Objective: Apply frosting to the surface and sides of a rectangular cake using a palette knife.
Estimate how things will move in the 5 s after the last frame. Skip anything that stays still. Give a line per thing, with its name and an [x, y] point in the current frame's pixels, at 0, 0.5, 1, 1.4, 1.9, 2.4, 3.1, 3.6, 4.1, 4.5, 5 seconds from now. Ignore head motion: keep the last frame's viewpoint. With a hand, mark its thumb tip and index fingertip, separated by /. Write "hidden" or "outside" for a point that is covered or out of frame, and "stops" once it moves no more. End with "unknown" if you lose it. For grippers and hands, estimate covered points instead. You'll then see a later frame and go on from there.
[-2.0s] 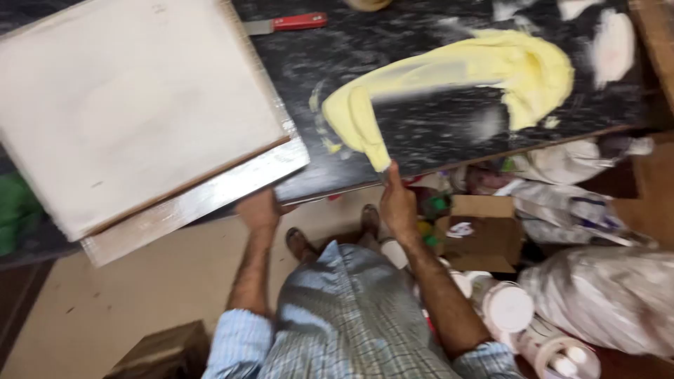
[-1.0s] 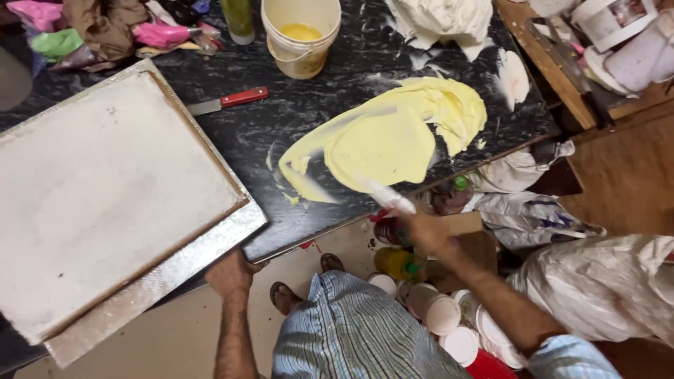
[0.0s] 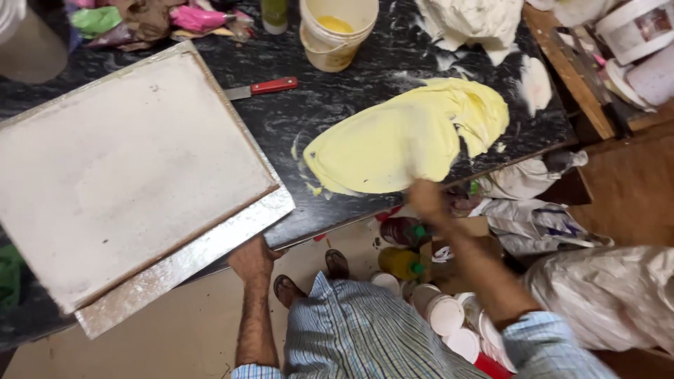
blue-handled palette knife: [415, 171] [385, 208] [450, 180] [344, 233] [415, 187] [454, 156] [419, 192] [450, 176] [421, 167] [445, 187] [366, 202]
right hand: [404, 196]/[406, 187] [406, 235]/[389, 214] [454, 193]/[456, 179] [353, 232]/[353, 209] [430, 195]/[424, 184] [454, 189]/[448, 163] [414, 213]/[409, 190] [444, 199]/[446, 177] [415, 195]/[416, 170] [457, 217]/[452, 206] [372, 218]/[375, 197]

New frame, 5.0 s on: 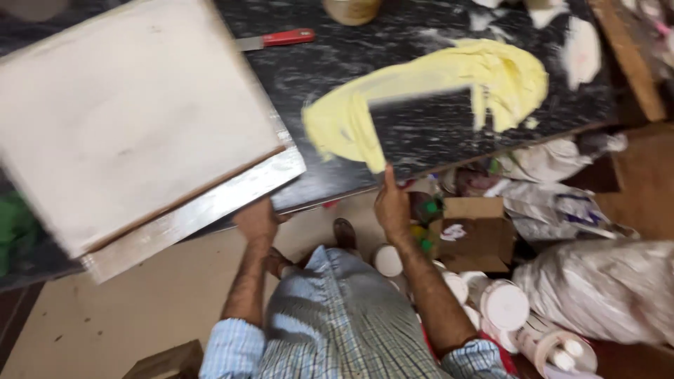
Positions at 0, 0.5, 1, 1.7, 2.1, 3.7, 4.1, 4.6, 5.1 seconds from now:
rectangular cake on foil board: [139, 128] [176, 118] [174, 134] [151, 136] [163, 132] [159, 126] [151, 132] stops
blue-handled palette knife: [379, 168] [439, 150] [399, 166] [439, 188] [386, 163] [431, 178] [331, 137] [308, 144] [264, 189]
left hand: [289, 219]/[264, 195] [154, 269]/[133, 243] [197, 252]/[179, 237] [195, 253]/[168, 236] [207, 259]/[190, 238] outside [110, 287]/[170, 245] [123, 289]/[178, 240] [131, 286]/[182, 236]
right hand: [384, 186]/[388, 164] [434, 174]/[437, 147] [402, 190]/[402, 180] [456, 219]/[454, 203] [395, 200]/[390, 174] [442, 204]/[432, 191] [361, 181]/[355, 152] [330, 176]/[314, 153] [313, 214]/[288, 194]

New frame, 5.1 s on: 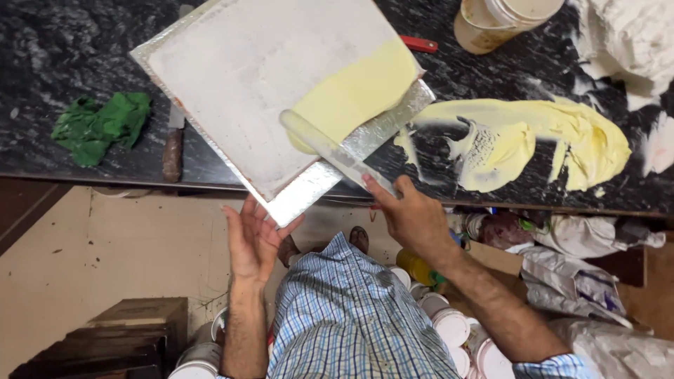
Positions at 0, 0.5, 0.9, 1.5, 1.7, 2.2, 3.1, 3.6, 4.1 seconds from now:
rectangular cake on foil board: [282, 86] [287, 80] [286, 89] [278, 86] [278, 86] [285, 87] [286, 76] [279, 64] [296, 75]
blue-handled palette knife: [350, 165] [506, 200] [445, 167] [340, 178] [388, 120] [423, 134] [536, 205] [528, 196] [463, 202]
left hand: [226, 207]/[268, 182] [215, 207]/[250, 183] [218, 202]/[257, 181] [276, 222]/[270, 178] [277, 222]/[274, 181] [284, 203]/[291, 178] [225, 140]/[245, 117] [211, 140]/[218, 129] [226, 133]/[222, 122]
right hand: [384, 202]/[369, 177] [505, 225]/[510, 211] [458, 204]/[458, 179] [373, 216]/[357, 191] [415, 165]/[406, 142] [441, 181]/[435, 159] [533, 226]/[546, 209] [525, 207]/[536, 196] [467, 217]/[466, 202]

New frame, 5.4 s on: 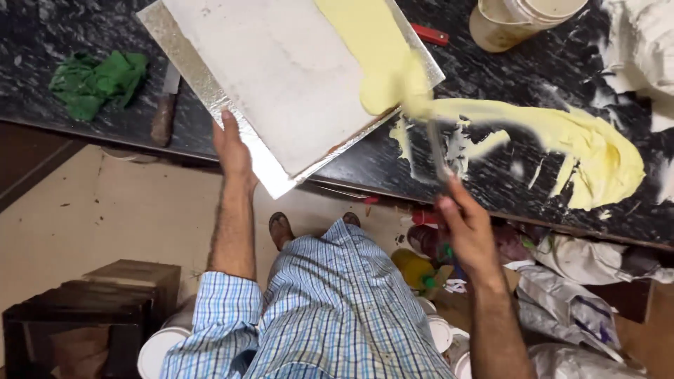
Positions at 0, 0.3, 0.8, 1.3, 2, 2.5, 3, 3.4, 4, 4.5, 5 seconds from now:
rectangular cake on foil board: [290, 61] [288, 52] [291, 54] [292, 52] [280, 41] [305, 32] [300, 32] [300, 30] [275, 47] [282, 32] [282, 32]
blue-handled palette knife: [438, 158] [415, 107] [411, 108] [437, 126] [401, 129] [578, 171] [438, 198] [483, 190] [575, 205] [463, 189] [543, 192]
left hand: [225, 114]/[226, 98] [230, 111]/[234, 99] [231, 109]/[235, 96] [276, 140]/[274, 125] [275, 169]/[268, 152] [267, 163]/[260, 142] [262, 162]/[258, 148] [264, 167]/[253, 148] [242, 167]/[249, 162] [288, 184]/[272, 172] [308, 180]/[289, 142]
right hand: [443, 202]/[447, 173] [429, 160]/[425, 129] [428, 164]/[426, 136] [441, 179]/[432, 152] [405, 183]/[402, 149] [569, 184]/[590, 173] [451, 220]/[448, 205] [494, 219]/[497, 197] [560, 217]/[568, 201] [494, 227]/[497, 216] [516, 212]/[540, 199]

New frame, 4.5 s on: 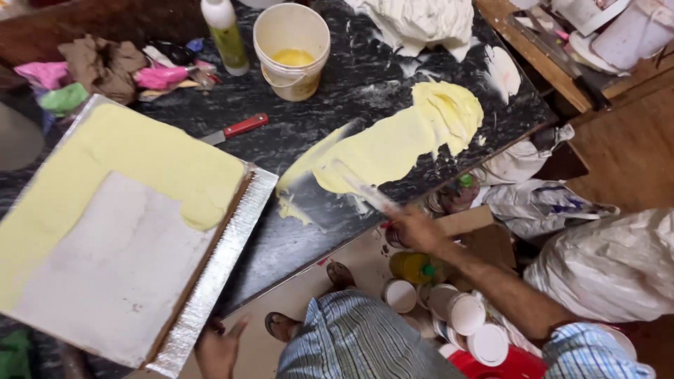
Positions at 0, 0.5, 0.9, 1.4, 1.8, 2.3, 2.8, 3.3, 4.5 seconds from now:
blue-handled palette knife: [379, 200] [430, 161] [423, 164] [353, 196] [365, 194] [325, 224] [354, 237] [395, 187] [372, 236]
left hand: [238, 318]/[217, 319] [251, 301]/[209, 286] [242, 296]/[209, 284] [216, 296]/[211, 298] [211, 294]/[211, 297] [251, 308]/[209, 296] [209, 294]/[202, 295] [234, 301]/[202, 302] [252, 308]/[206, 292]
right hand: [423, 211]/[418, 200] [425, 190]/[432, 167] [428, 197]/[425, 172] [357, 242]/[355, 231] [413, 201]/[418, 193] [355, 245]/[343, 227] [381, 269]/[368, 247] [404, 202]/[408, 188] [390, 241]/[383, 244]

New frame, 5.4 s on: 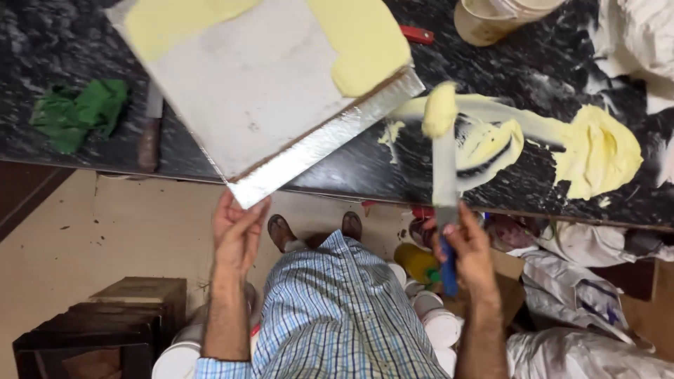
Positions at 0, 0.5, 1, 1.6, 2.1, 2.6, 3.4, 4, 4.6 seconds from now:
rectangular cake on foil board: [263, 68] [266, 53] [267, 63] [254, 51] [253, 67] [260, 50] [252, 46] stops
blue-handled palette knife: [444, 189] [383, 103] [378, 94] [547, 134] [581, 212] [500, 179] [517, 177] [530, 187] [401, 174]
left hand: [255, 207]/[239, 178] [279, 199]/[269, 174] [291, 197]/[281, 172] [255, 206]/[245, 177] [196, 186]/[194, 167] [238, 208]/[218, 170] [299, 200]/[267, 155] [309, 190]/[276, 148] [304, 191]/[277, 148]
right hand: [447, 224]/[451, 194] [404, 150]/[395, 126] [403, 148]/[394, 120] [528, 187]/[546, 160] [584, 232]/[593, 215] [491, 213]/[490, 197] [505, 197]/[498, 196] [506, 192]/[501, 191] [463, 189]/[463, 187]

